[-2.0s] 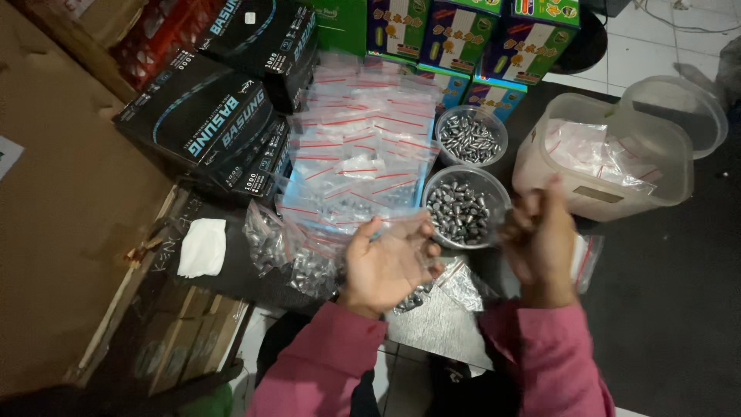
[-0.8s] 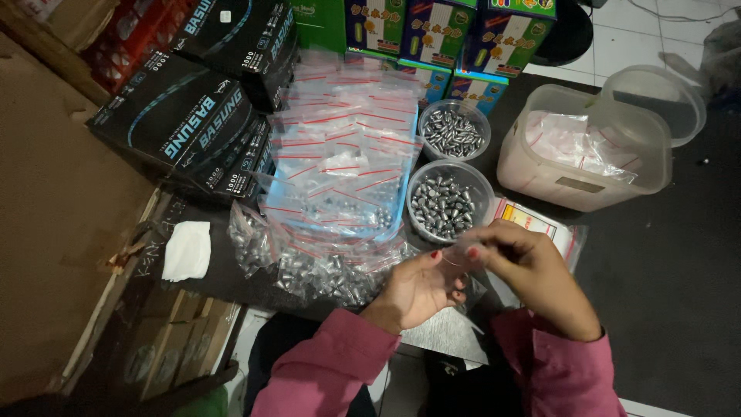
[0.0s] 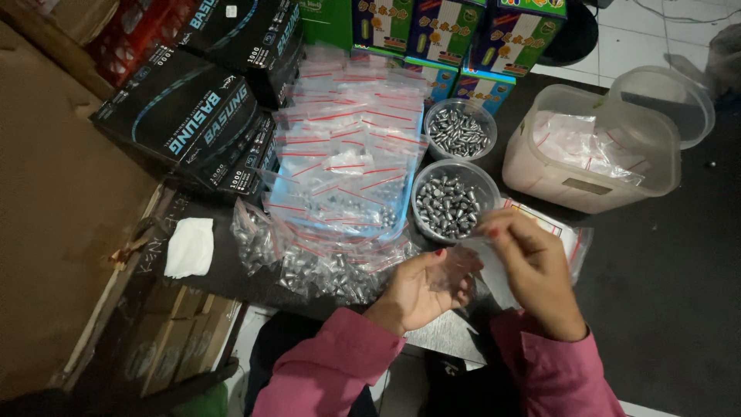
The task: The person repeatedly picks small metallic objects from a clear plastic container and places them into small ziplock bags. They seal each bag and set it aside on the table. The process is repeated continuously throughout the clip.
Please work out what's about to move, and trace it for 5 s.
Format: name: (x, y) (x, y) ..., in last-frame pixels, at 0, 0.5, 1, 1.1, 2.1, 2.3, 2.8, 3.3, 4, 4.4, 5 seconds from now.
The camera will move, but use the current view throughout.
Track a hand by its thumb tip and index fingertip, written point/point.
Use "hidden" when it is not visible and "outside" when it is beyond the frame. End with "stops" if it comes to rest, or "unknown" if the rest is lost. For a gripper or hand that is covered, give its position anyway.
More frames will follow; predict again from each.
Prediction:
small clear ziplock bag: (453, 272) (452, 276) (386, 230) (385, 230) (448, 266) (453, 272) (466, 276) (456, 271) (464, 274) (459, 272) (454, 271)
left hand: (443, 249)/(471, 254) (445, 254)/(472, 259) (354, 211)/(401, 200) (357, 211)/(401, 201) (431, 239)/(465, 242) (445, 245)/(473, 246) (455, 254)/(476, 256) (448, 245)/(476, 249) (462, 252)/(480, 255) (454, 247)/(478, 250) (447, 242)/(478, 249)
right hand: (488, 227)/(477, 238) (469, 257)/(446, 237) (410, 230)/(428, 211) (420, 232)/(433, 225) (536, 220)/(525, 197) (532, 217)/(516, 208) (471, 252)/(471, 237) (541, 203)/(531, 210) (496, 241)/(485, 222) (519, 218)/(508, 209) (517, 218)/(502, 201)

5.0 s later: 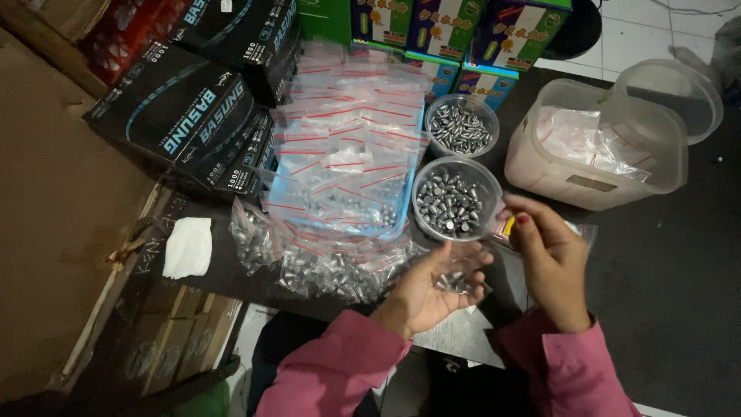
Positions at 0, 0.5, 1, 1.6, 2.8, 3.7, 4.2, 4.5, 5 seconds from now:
small clear ziplock bag: (456, 270) (445, 261) (473, 242) (475, 241) (475, 241) (474, 237) (474, 238) (471, 258) (453, 263)
left hand: (449, 241)/(480, 248) (429, 230)/(469, 238) (466, 255)/(475, 239) (464, 256)/(474, 237) (467, 256)/(477, 240) (471, 264)/(479, 236) (469, 265)/(478, 242) (466, 271)/(474, 248) (464, 256)/(464, 254)
right hand: (521, 217)/(506, 200) (469, 234)/(458, 215) (492, 230)/(491, 234) (493, 230)/(492, 236) (496, 226)/(496, 233) (497, 221)/(495, 232) (494, 222)/(496, 233) (487, 248)/(489, 256) (469, 259)/(468, 256)

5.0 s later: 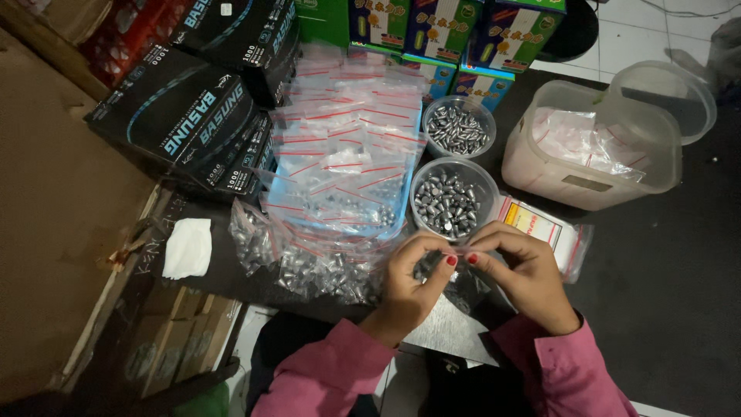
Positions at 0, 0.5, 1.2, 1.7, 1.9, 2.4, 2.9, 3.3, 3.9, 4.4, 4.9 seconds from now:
small clear ziplock bag: (446, 262) (440, 265) (440, 266) (439, 266) (440, 267) (436, 274) (427, 283) stops
small clear ziplock bag: (463, 292) (463, 292) (463, 292) (463, 292) (463, 292) (463, 292) (461, 277) (464, 266) (448, 238) (449, 244) (447, 262)
left hand: (457, 255)/(457, 253) (451, 259)/(453, 261) (446, 257)/(443, 262) (448, 258)/(441, 262) (446, 259)/(440, 263) (430, 263)/(418, 266) (445, 273)/(450, 257) (448, 260)/(448, 254) (456, 262)/(452, 256) (452, 284)/(463, 247) (459, 278)/(450, 235)
right hand: (463, 258)/(461, 255) (456, 268)/(457, 261) (462, 263)/(461, 259) (466, 263)/(468, 259) (465, 267)/(468, 264) (460, 278)/(467, 265) (470, 287)/(464, 279) (476, 254)/(479, 249) (459, 261)/(456, 255) (461, 266)/(445, 254) (460, 265)/(449, 246)

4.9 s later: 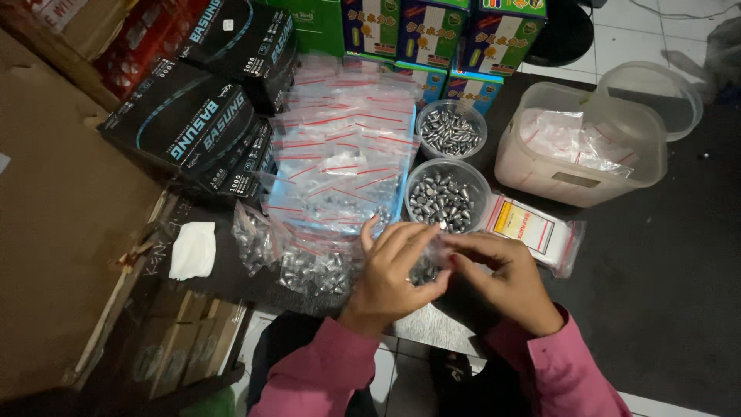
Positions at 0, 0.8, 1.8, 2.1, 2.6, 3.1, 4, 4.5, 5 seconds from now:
small clear ziplock bag: (435, 253) (362, 229) (379, 235) (394, 239) (417, 250) (420, 253) (403, 239) (399, 235) (397, 235)
left hand: (451, 271)/(441, 229) (334, 212)/(381, 196) (354, 210)/(406, 205) (376, 215)/(422, 212) (414, 233)/(442, 232) (418, 234)/(445, 232) (389, 218)/(423, 213) (381, 220)/(408, 208) (387, 216)/(417, 207)
right hand: (453, 259)/(441, 241) (427, 220)/(423, 194) (427, 232)/(421, 223) (427, 223)/(420, 217) (451, 227)/(440, 215) (451, 232)/(446, 216) (449, 211)/(445, 198) (440, 233)/(432, 208) (450, 207)/(438, 194)

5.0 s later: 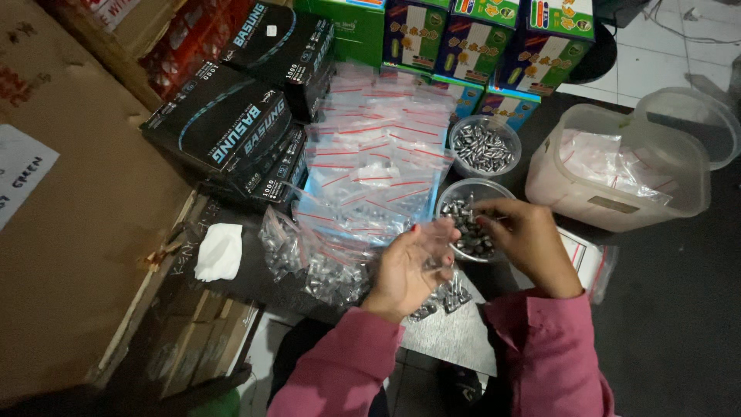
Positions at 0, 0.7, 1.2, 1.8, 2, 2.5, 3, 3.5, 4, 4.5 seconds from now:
small clear ziplock bag: (432, 249) (458, 264) (457, 267) (453, 258) (451, 263) (456, 259) (485, 256) (508, 270) (505, 267) (498, 263)
left hand: (418, 228)/(449, 220) (444, 244)/(474, 248) (446, 246)/(472, 248) (437, 239)/(473, 237) (436, 242)/(470, 239) (449, 257)/(479, 238) (494, 270)/(497, 251) (497, 288)/(509, 259) (497, 289)/(492, 264) (486, 274)/(489, 261)
right hand: (483, 223)/(471, 209) (489, 251)/(490, 226) (479, 251)/(472, 217) (484, 233)/(477, 224) (468, 240)/(461, 227) (467, 253)/(467, 256) (507, 243)/(511, 243) (537, 257)/(536, 252) (525, 255)/(529, 247) (520, 249)/(522, 241)

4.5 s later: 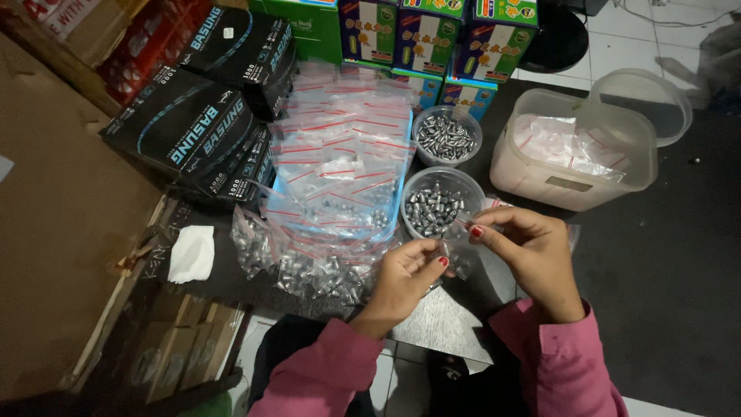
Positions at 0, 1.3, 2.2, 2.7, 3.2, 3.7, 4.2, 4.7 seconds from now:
small clear ziplock bag: (456, 247) (422, 262) (427, 265) (449, 272) (447, 273) (426, 274) stops
empty clear ziplock bag: hidden hidden hidden hidden hidden (566, 148) (559, 145) (603, 125)
left hand: (447, 259)/(451, 246) (427, 250)/(426, 251) (435, 257)/(431, 260) (450, 278)/(452, 276) (451, 280)/(448, 278) (411, 265)/(413, 263) (410, 255)/(410, 252) (415, 257)/(414, 248)
right hand: (472, 231)/(474, 224) (433, 264)/(440, 231) (454, 267)/(467, 244) (471, 269)/(469, 249) (466, 267)/(468, 250) (599, 162)/(600, 154) (563, 155)/(566, 151) (630, 118)/(636, 112)

